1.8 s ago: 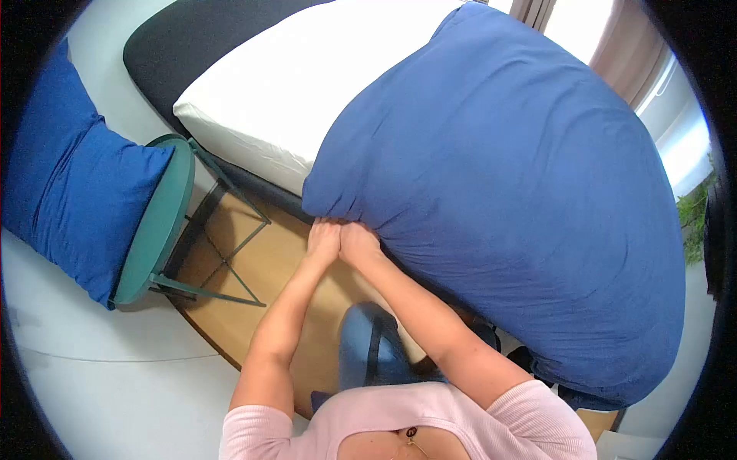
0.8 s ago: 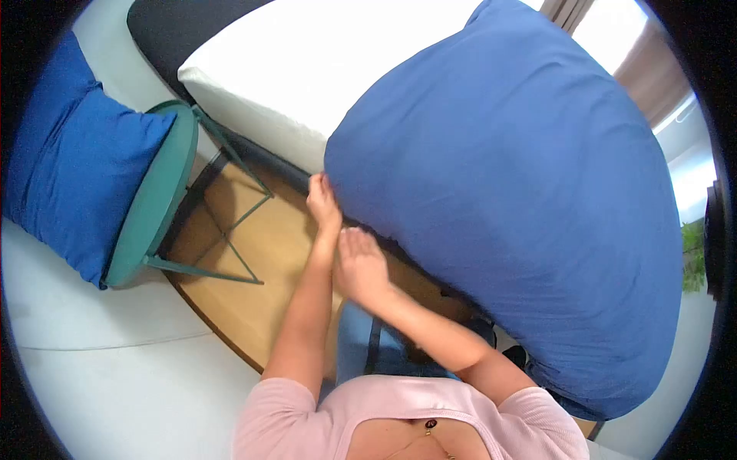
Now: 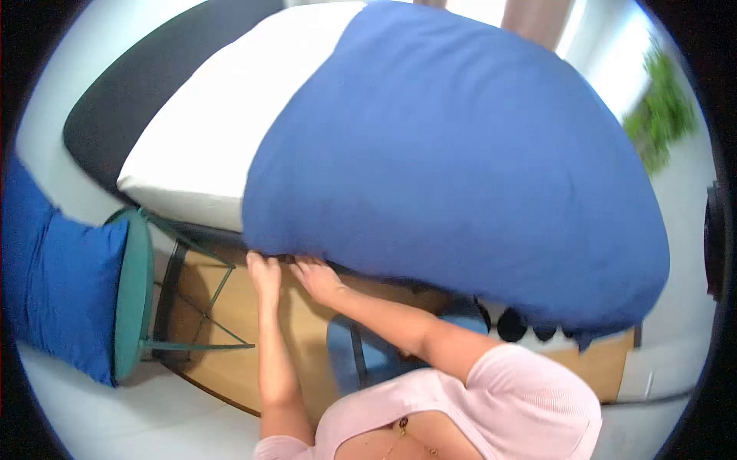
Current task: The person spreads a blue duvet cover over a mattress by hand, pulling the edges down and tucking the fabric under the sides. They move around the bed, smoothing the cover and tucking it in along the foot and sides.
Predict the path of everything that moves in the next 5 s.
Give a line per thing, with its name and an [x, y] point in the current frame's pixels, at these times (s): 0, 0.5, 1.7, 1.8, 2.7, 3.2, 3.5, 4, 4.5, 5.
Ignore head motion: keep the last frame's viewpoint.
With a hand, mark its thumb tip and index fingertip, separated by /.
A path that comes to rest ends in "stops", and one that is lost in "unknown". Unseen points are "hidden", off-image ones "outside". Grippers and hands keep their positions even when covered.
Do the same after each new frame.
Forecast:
blue duvet cover: [455, 155] [532, 206] [556, 221] [553, 224] [558, 230] [543, 221] [542, 217] [528, 213] [612, 244] [621, 260]
left hand: [268, 259]/[258, 246] [445, 325]/[456, 317] [533, 298]/[538, 283] [528, 311]/[532, 296] [510, 331]/[529, 313] [506, 291]/[516, 277] [488, 315]/[507, 297] [475, 288]/[475, 284] [556, 346]/[563, 335] [574, 336]/[588, 324]
right hand: [305, 284]/[292, 261] [570, 334]/[547, 326] [559, 281]/[567, 274] [554, 285]/[559, 276] [551, 287]/[561, 275] [526, 294]/[527, 285] [519, 296]/[519, 295] [495, 293]/[496, 291] [609, 326]/[595, 309] [620, 319]/[621, 306]

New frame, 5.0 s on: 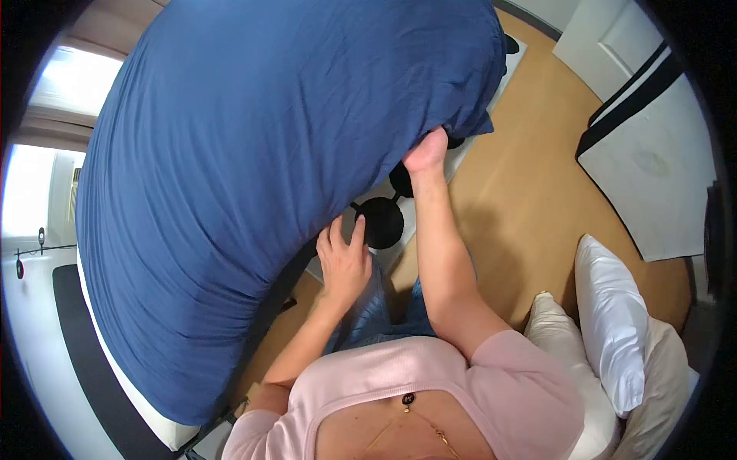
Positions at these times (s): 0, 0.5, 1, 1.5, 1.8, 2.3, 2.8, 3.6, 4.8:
blue duvet cover: [253, 138] [243, 146] [243, 123] [248, 105] [273, 73] [315, 8] [296, 34] [314, 14] [305, 20]
left hand: [360, 247]/[357, 217] [339, 201]/[331, 183] [385, 208]/[382, 172] [369, 147]/[361, 130] [371, 165]/[355, 134] [415, 115]/[401, 84] [400, 106]/[394, 91] [391, 117]/[389, 90] [392, 99]/[392, 83]
right hand: [427, 107]/[405, 93] [389, 131]/[396, 136] [376, 142]/[373, 126] [380, 143]/[374, 134] [487, 78]/[448, 74] [482, 4]/[472, 5] [481, 39]/[462, 64] [465, 2]/[456, 4] [418, 35]/[426, 31]

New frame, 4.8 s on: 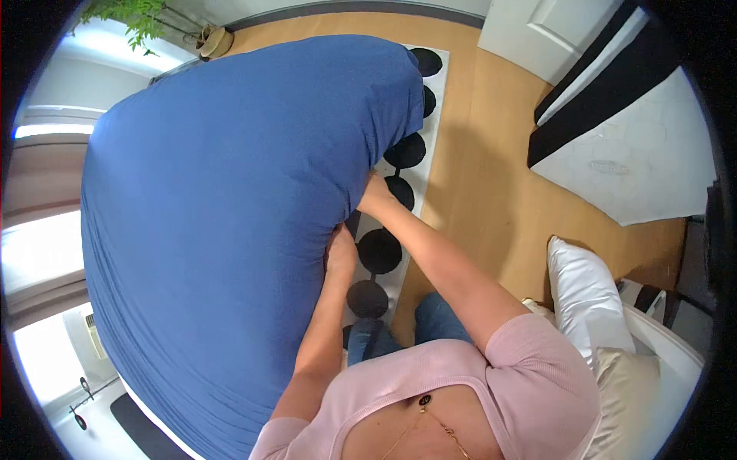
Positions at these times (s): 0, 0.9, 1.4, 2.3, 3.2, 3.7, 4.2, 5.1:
blue duvet cover: [230, 201] [228, 194] [239, 203] [213, 224] [191, 131] [208, 116] [195, 84] [195, 51]
left hand: [339, 235]/[334, 217] [362, 209]/[351, 190] [376, 234]/[367, 205] [351, 244]/[344, 248] [391, 142]/[381, 139] [407, 169]/[396, 167] [307, 15]/[331, 10] [304, 20]/[303, 24]
right hand: [338, 180]/[343, 159] [371, 165]/[366, 143] [352, 147]/[352, 132] [341, 155]/[341, 131] [354, 51]/[361, 62] [344, 49]/[354, 55] [332, 75]/[333, 74] [309, 58]/[320, 77]

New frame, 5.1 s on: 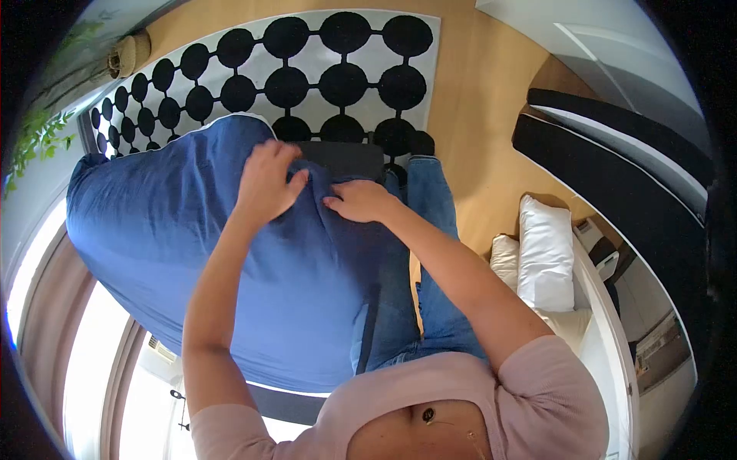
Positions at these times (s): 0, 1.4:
left hand: [311, 175]/[299, 152] [323, 187]/[313, 190]
right hand: [328, 200]/[335, 191] [361, 194]/[379, 182]

